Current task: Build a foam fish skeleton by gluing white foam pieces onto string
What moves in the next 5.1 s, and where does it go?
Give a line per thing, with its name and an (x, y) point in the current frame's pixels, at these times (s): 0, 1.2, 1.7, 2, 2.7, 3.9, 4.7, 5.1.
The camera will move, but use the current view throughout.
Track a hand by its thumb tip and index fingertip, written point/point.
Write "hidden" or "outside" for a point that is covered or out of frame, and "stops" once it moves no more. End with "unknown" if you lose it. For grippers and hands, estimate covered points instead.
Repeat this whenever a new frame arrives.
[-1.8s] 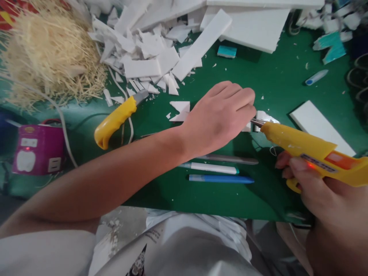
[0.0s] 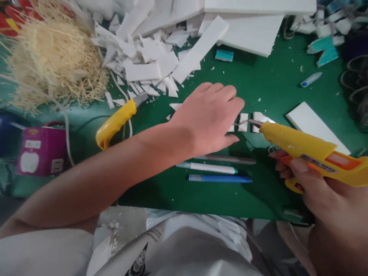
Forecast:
yellow hot glue gun: (315, 155) (295, 153) (293, 152) (293, 151) (288, 151) (287, 152) (294, 152) (300, 152)
left hand: (233, 132)/(237, 115) (213, 130)/(225, 115) (218, 121)/(220, 121) (217, 114)/(216, 124) (223, 119)/(219, 126) (227, 129)/(237, 120) (223, 130)/(246, 111) (223, 132)/(243, 108)
right hand: (281, 158)/(279, 155) (271, 159)/(262, 154) (267, 159)/(266, 157) (267, 157)/(268, 153) (265, 160)/(268, 162) (259, 157)/(264, 163) (265, 156)/(264, 155) (269, 156)/(271, 158)

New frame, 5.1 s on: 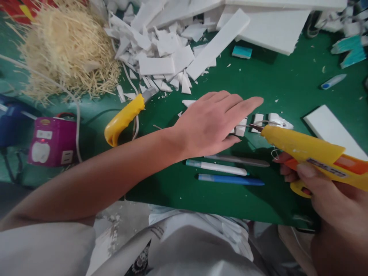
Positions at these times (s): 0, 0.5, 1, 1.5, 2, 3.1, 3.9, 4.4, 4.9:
yellow hot glue gun: (322, 157) (327, 153) (316, 147) (299, 156) (293, 155) (291, 153) (291, 154) (287, 154) (285, 154)
blue pen: (231, 179) (231, 179) (249, 184) (203, 177) stops
grey pen: (237, 160) (237, 160) (253, 169) (210, 165) stops
left hand: (236, 133)/(260, 108) (229, 136)/(231, 126) (237, 171)/(233, 167) (213, 126)/(221, 108) (194, 125)/(207, 112) (219, 119)/(218, 125) (221, 115)/(217, 126) (222, 114)/(218, 125) (226, 115)/(220, 127)
right hand: (286, 159)/(286, 161) (295, 158)/(285, 158) (286, 151)/(273, 153) (268, 163)/(263, 162) (265, 160)/(264, 162) (265, 159)/(261, 160) (263, 160)/(270, 171) (261, 159)/(271, 171) (258, 157)/(277, 175)

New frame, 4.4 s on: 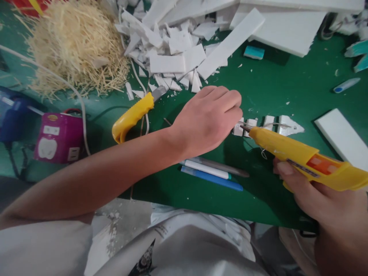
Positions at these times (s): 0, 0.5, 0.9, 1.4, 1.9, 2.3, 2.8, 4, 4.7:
yellow hot glue gun: (304, 158) (303, 158) (306, 159) (309, 159) (305, 158) (305, 158) (321, 158) (297, 156) (289, 156)
left hand: (234, 115)/(228, 125) (239, 116)/(230, 128) (239, 119)/(234, 128) (236, 117)/(232, 128) (235, 119)/(232, 130) (235, 130)/(260, 115) (232, 128)/(257, 115) (210, 129)/(224, 106) (210, 117)/(210, 122)
right hand: (276, 161)/(283, 174) (275, 160)/(291, 178) (278, 165)/(278, 171) (276, 165)/(271, 164) (273, 162)/(271, 164) (276, 165)/(270, 161) (280, 166)/(277, 159) (265, 165)/(262, 165) (257, 162)/(258, 163)

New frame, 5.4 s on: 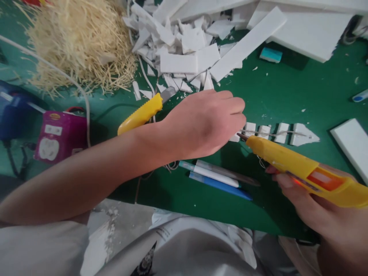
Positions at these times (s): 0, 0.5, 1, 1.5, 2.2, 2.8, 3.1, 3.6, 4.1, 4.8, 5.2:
yellow hot glue gun: (304, 171) (304, 171) (301, 171) (302, 172) (303, 171) (302, 170) (303, 171) (317, 171) (333, 171) (291, 168) (291, 170)
left hand: (226, 118)/(221, 131) (230, 118)/(222, 130) (228, 118)/(221, 131) (231, 120)/(219, 134) (228, 121)/(220, 135) (231, 136)/(254, 119) (234, 131)/(261, 121) (232, 137)/(257, 116) (216, 134)/(238, 115) (212, 131)/(208, 137) (214, 128)/(209, 136)
right hand: (271, 174)/(275, 181) (272, 175)/(280, 181) (271, 171)/(281, 183) (269, 173)/(286, 190) (269, 171)/(276, 183) (269, 172)/(280, 185) (269, 173)/(276, 182) unknown

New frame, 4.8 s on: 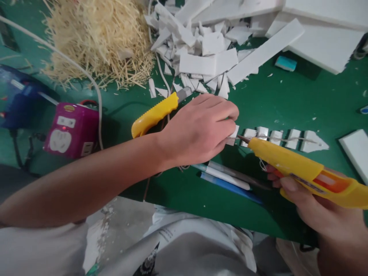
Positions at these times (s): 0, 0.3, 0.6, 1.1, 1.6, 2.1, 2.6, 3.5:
yellow hot glue gun: (308, 172) (307, 174) (305, 175) (300, 176) (297, 174) (295, 173) (294, 173) (293, 170)
left hand: (228, 132)/(222, 138) (231, 130)/(223, 138) (231, 130)/(225, 137) (228, 126)/(225, 135) (227, 126)/(225, 134) (225, 125)/(223, 134) (226, 130)/(224, 136) (224, 132)/(221, 137)
right hand: (275, 174)/(273, 176) (271, 175)/(282, 183) (270, 176)/(284, 186) (268, 178)/(285, 191) (264, 174)/(279, 189) (263, 173)/(282, 187) (263, 176)/(278, 187) (265, 173)/(263, 179)

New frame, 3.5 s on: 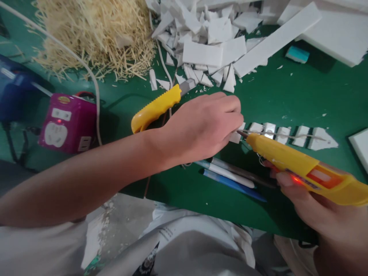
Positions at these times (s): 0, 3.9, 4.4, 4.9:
loose piece of twine: (186, 165) hidden hidden (196, 148)
left hand: (230, 127)/(226, 133) (233, 137)/(250, 111) (264, 137)/(297, 119) (185, 155)/(179, 153)

